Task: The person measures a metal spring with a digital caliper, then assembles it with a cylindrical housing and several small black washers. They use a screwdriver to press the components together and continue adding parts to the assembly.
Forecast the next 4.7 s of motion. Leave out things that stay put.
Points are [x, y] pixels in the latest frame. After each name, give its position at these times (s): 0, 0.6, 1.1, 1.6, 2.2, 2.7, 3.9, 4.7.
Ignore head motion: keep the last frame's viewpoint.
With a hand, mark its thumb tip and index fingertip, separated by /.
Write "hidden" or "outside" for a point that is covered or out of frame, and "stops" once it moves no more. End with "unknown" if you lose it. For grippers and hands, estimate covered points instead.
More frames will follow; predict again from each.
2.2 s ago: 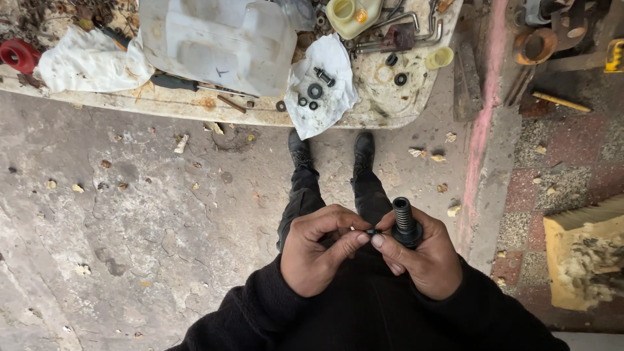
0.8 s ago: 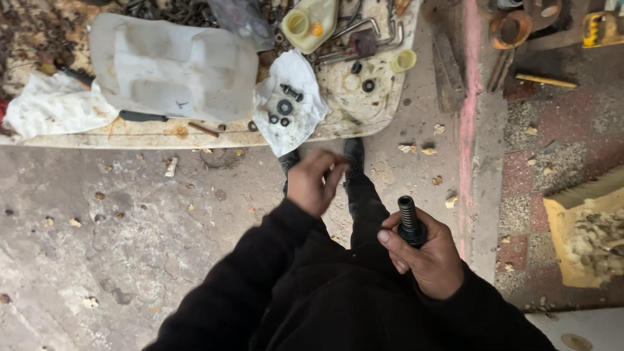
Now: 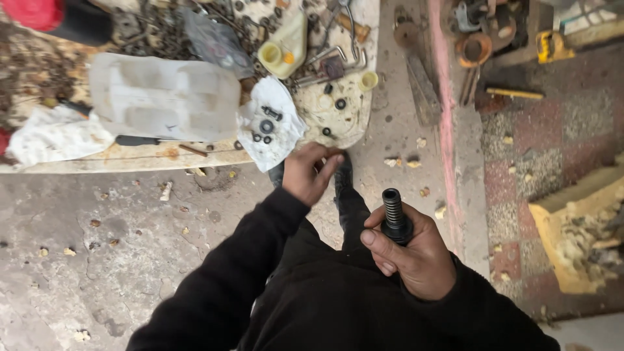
black cylindrical piston housing: [398, 229] [303, 322] outside outside outside [302, 301] [332, 333] outside
metal coil spring: [393, 207] [265, 329] outside outside outside [282, 299] [298, 333] outside
black-handled screwdriver: [157, 141] [157, 141] [157, 141] [157, 141] [157, 141] [157, 141] outside outside
left hand: [338, 158]/[337, 152] outside/[235, 340] outside outside outside [172, 248]/[177, 232] outside outside
right hand: [368, 235]/[370, 227] outside/[281, 321] outside/[207, 349] outside outside [285, 308]/[288, 288] [310, 347]/[315, 327] outside

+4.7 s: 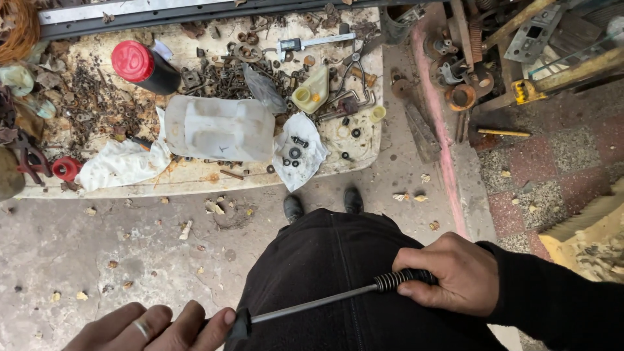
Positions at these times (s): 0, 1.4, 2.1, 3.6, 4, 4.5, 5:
black cylindrical piston housing: [419, 277] [416, 301] [416, 301] [412, 301] [405, 300] [404, 294] [406, 291]
metal coil spring: [391, 281] [385, 299] [386, 298] [383, 297] [374, 296] [374, 291] [375, 286]
black-handled screwdriver: [246, 321] [237, 328] [236, 313] [233, 305] [235, 304] [233, 298] [236, 290]
left hand: [192, 332]/[226, 311] [200, 346]/[205, 328] [174, 343]/[159, 307] [153, 294]/[156, 275] [157, 310]/[164, 290] [167, 319]/[163, 275] [164, 288]/[167, 262]
right hand: [404, 291]/[404, 278] [396, 316]/[400, 287] [391, 312]/[384, 284] [391, 311]/[386, 285] [385, 310]/[382, 286] [383, 302]/[379, 279] [382, 296]/[377, 273]

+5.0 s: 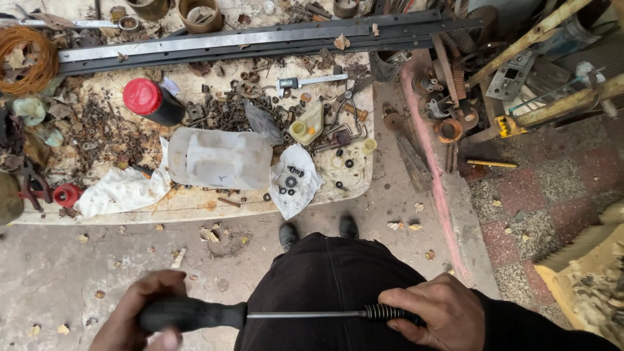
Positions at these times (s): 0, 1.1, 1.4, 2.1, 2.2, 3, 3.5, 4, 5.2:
black cylindrical piston housing: [411, 317] [412, 313] [411, 315] [410, 316] [411, 317] [410, 316] [408, 315] [409, 316] [389, 226]
metal coil spring: [381, 312] [381, 309] [381, 311] [379, 311] [381, 313] [380, 311] [378, 311] [375, 312] [375, 231]
black-handled screwdriver: [244, 315] [246, 305] [248, 304] [244, 307] [246, 308] [245, 307] [249, 292] [237, 305] hidden
left hand: [174, 312]/[178, 286] [170, 304]/[168, 280] [168, 308]/[174, 286] [166, 323]/[162, 287] [166, 303]/[166, 282] [162, 295]/[168, 287] [178, 325]/[172, 296] [165, 302]/[163, 300] [224, 346]/[218, 291]
right hand: [389, 322]/[383, 299] [389, 320]/[384, 297] [389, 323]/[384, 298] [388, 323]/[384, 298] [388, 324]/[383, 301] [389, 327]/[385, 302] [388, 323]/[383, 299] [390, 325]/[386, 301] [386, 238]/[366, 224]

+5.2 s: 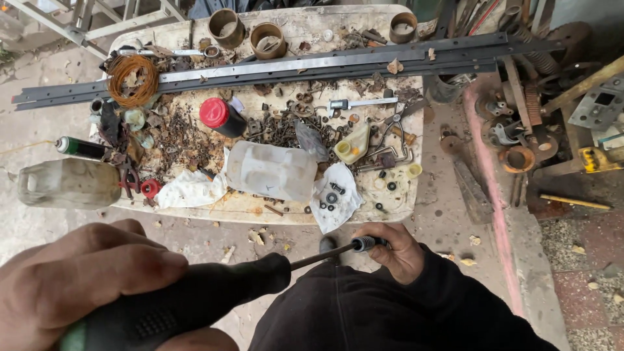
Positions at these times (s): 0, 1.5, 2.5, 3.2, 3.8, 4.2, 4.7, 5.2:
black cylindrical piston housing: [378, 241] [321, 225] [342, 224] [378, 239] [385, 244] [385, 236] [376, 220] [377, 216]
metal coil spring: [364, 244] [335, 222] [343, 223] [370, 234] [371, 227] [372, 216] [362, 208] [364, 203]
black-handled screwdriver: [278, 271] [199, 209] [223, 177] stops
left hand: [168, 311]/[170, 266] [192, 220]/[192, 230] [198, 216]/[180, 222] [369, 235]/[362, 233] [374, 213]/[364, 202] [375, 214]/[364, 195] [368, 215]/[353, 202] [369, 208]/[355, 197]
right hand: [371, 251]/[356, 235] [328, 230]/[316, 213] [347, 225]/[335, 223] [378, 244]/[364, 245] [381, 249]/[376, 242] [387, 232]/[377, 234] [380, 210]/[364, 224] [384, 206]/[365, 219]

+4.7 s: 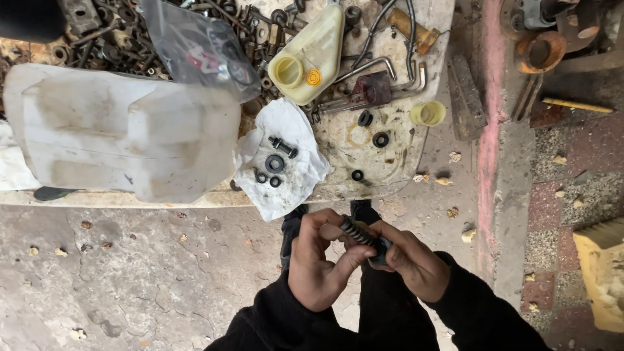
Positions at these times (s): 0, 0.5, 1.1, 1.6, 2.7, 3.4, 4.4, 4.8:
black cylindrical piston housing: [381, 251] [385, 244] [395, 243] [408, 246] [408, 245] [403, 251] [406, 251] [408, 246]
metal coil spring: [357, 232] [362, 224] [373, 219] [333, 151] [342, 146] stops
small black rubber ring: hidden hidden [404, 236] [418, 237] [416, 234] [398, 231] [400, 232] [398, 211]
left hand: [370, 252]/[341, 223] [372, 243]/[343, 213] [383, 244]/[351, 213] [340, 155]/[323, 145] [401, 268]/[401, 229] [394, 265]/[397, 238] [395, 267]/[396, 242] [395, 257]/[395, 229]
right hand: [393, 249]/[357, 238] [401, 243]/[359, 231] [407, 246]/[376, 237] [423, 245]/[395, 243] [435, 250]/[388, 237] [432, 254]/[375, 240] [422, 261]/[378, 240] [424, 254]/[382, 236]

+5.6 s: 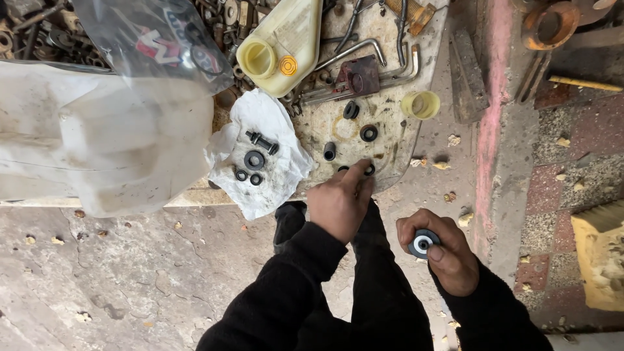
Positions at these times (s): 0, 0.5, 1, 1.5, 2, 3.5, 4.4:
black cylindrical piston housing: [424, 244] [419, 242] [408, 247] [410, 254] [414, 250] [411, 263] [395, 260]
small black rubber ring: [343, 170] [345, 173] [400, 252] [403, 257] hidden [406, 283] [389, 272]
left hand: [369, 179]/[366, 163] [346, 182]/[341, 168] [399, 271]/[399, 243] [396, 277]/[403, 248] [401, 276]/[406, 252] [396, 289]/[399, 273] [381, 275]/[382, 258]
right hand: [433, 247]/[410, 239] [427, 249]/[404, 238] [415, 263]/[387, 237] [408, 265]/[390, 245] [414, 265]/[391, 246] [418, 277]/[390, 252] [371, 267]/[380, 240]

